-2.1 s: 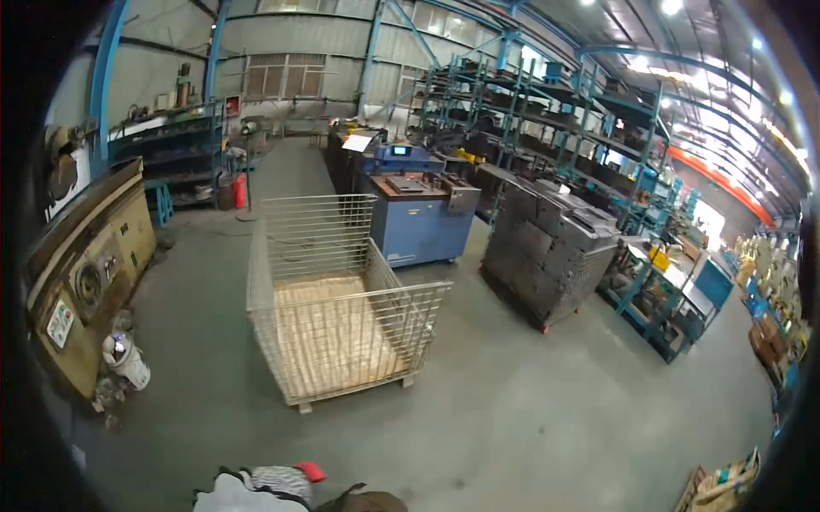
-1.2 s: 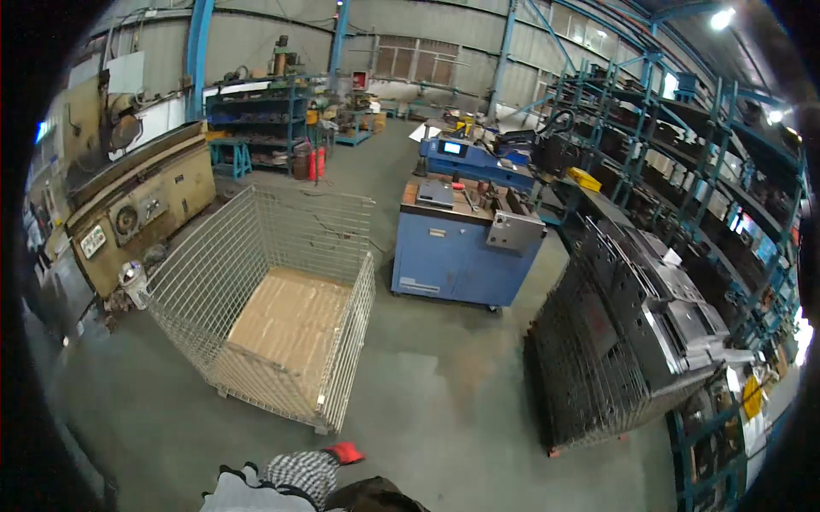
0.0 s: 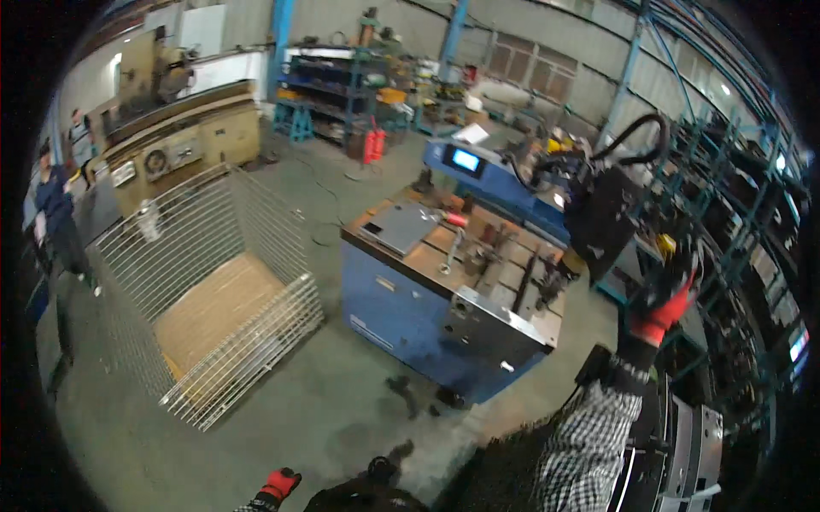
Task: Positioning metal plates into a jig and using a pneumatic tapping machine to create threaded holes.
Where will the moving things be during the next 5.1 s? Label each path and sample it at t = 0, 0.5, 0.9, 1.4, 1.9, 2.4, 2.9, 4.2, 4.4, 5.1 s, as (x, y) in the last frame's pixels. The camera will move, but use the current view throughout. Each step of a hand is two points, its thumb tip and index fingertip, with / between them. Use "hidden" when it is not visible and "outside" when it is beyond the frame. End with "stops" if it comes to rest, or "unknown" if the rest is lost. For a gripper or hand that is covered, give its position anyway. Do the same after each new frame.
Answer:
left hand: (302, 473)/(292, 465) (337, 417)/(334, 421) (340, 448)/(335, 452) (330, 502)/(327, 507) (264, 487)/(270, 498) (269, 300)/(267, 300) (388, 180)/(389, 165) (408, 188)/(422, 181) (396, 185)/(412, 179) (362, 156)/(367, 160)
right hand: (672, 265)/(688, 246) (654, 201)/(658, 186) (651, 203)/(655, 188) (444, 447)/(440, 440) (410, 431)/(410, 434) (370, 367)/(369, 369) (388, 217)/(416, 203) (382, 230)/(388, 235) (351, 248)/(354, 254) (360, 316)/(362, 331)

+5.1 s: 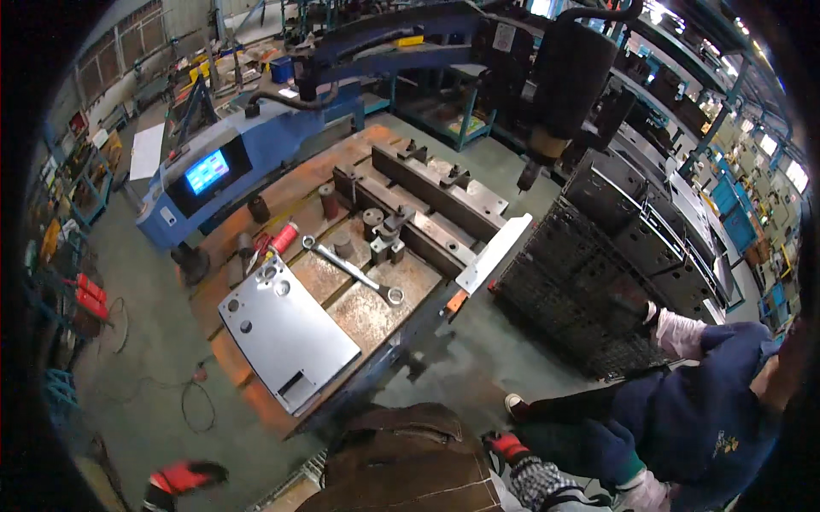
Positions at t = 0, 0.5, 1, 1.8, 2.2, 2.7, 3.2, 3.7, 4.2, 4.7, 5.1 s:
left hand: (200, 447)/(201, 429) (227, 245)/(238, 219) (306, 302)/(294, 263) (318, 288)/(310, 252) (318, 286)/(311, 250) (319, 285)/(314, 249) (319, 287)/(313, 249) stops
right hand: (477, 438)/(486, 433) (463, 426)/(465, 423) (457, 440)/(466, 437) (464, 404)/(467, 403) (480, 258)/(480, 272) (459, 219)/(457, 214) (469, 226)/(460, 212) (440, 298)/(451, 274) (421, 260)/(451, 249) (427, 243)/(460, 240) (418, 300)/(438, 287)

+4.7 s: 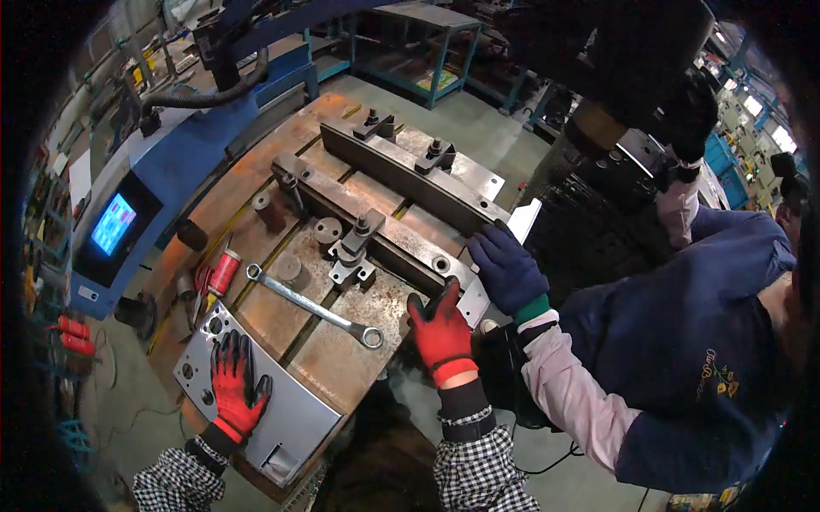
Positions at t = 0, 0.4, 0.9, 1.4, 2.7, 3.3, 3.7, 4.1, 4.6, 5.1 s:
right hand: (403, 302)/(453, 281) (402, 394)/(428, 360) (440, 463)/(450, 457) (416, 338)/(453, 301) (400, 422)/(412, 390) (439, 448)/(447, 432) (435, 441)/(444, 422) (430, 445)/(438, 426) (430, 448)/(439, 430) (427, 457)/(435, 438)

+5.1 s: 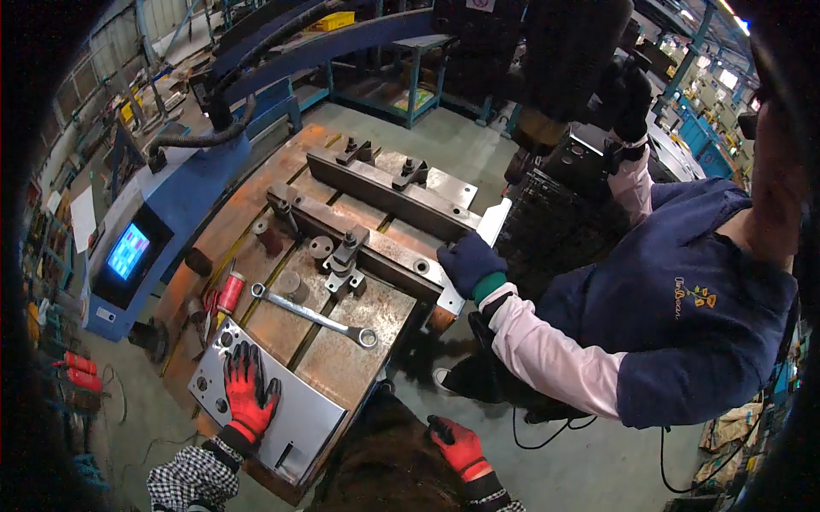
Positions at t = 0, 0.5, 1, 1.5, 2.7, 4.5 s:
left hand: (273, 384)/(249, 346) (268, 389)/(243, 355) (210, 433)/(183, 423) (213, 407)/(179, 395) (290, 384)/(278, 338) (290, 391)/(280, 345)
right hand: (426, 432)/(432, 415) (420, 439)/(423, 424) (395, 451)/(395, 432) (304, 443)/(305, 399) (423, 429)/(428, 405) (445, 431)/(452, 411)

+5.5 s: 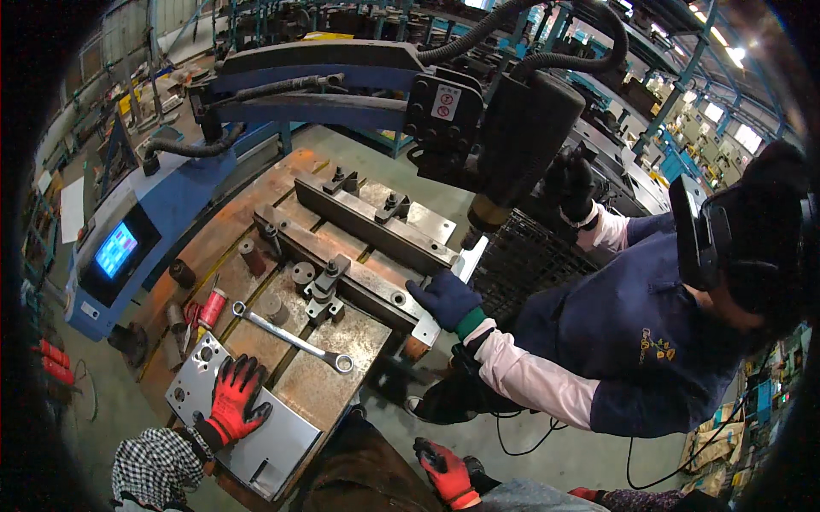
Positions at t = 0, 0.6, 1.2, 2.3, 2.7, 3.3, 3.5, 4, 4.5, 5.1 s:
right hand: (414, 461)/(422, 441) (417, 457)/(423, 438) (399, 382)/(416, 351) (420, 462)/(430, 449) unknown

